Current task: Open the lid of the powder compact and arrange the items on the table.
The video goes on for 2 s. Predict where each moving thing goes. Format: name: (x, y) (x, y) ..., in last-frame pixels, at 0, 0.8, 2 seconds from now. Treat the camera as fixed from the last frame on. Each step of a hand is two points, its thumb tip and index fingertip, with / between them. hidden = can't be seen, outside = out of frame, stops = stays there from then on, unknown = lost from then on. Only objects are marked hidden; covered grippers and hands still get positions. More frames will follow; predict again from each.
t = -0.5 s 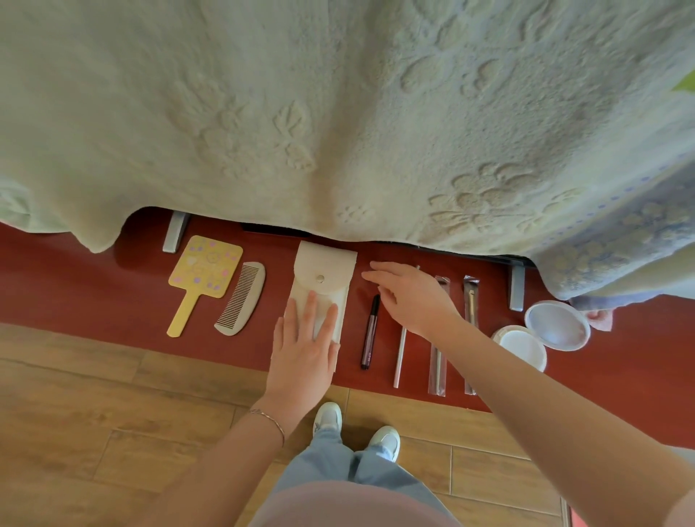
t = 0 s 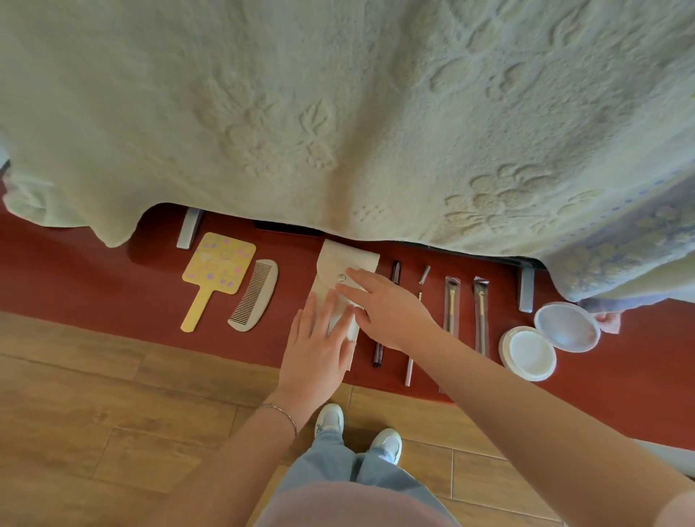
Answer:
cream comb: (255, 294) (277, 287) (277, 286)
left hand: (350, 339)/(347, 306) (305, 321)/(282, 296) (293, 313)/(283, 280)
right hand: (353, 302)/(334, 278) (309, 342)/(317, 275) (311, 342)/(319, 275)

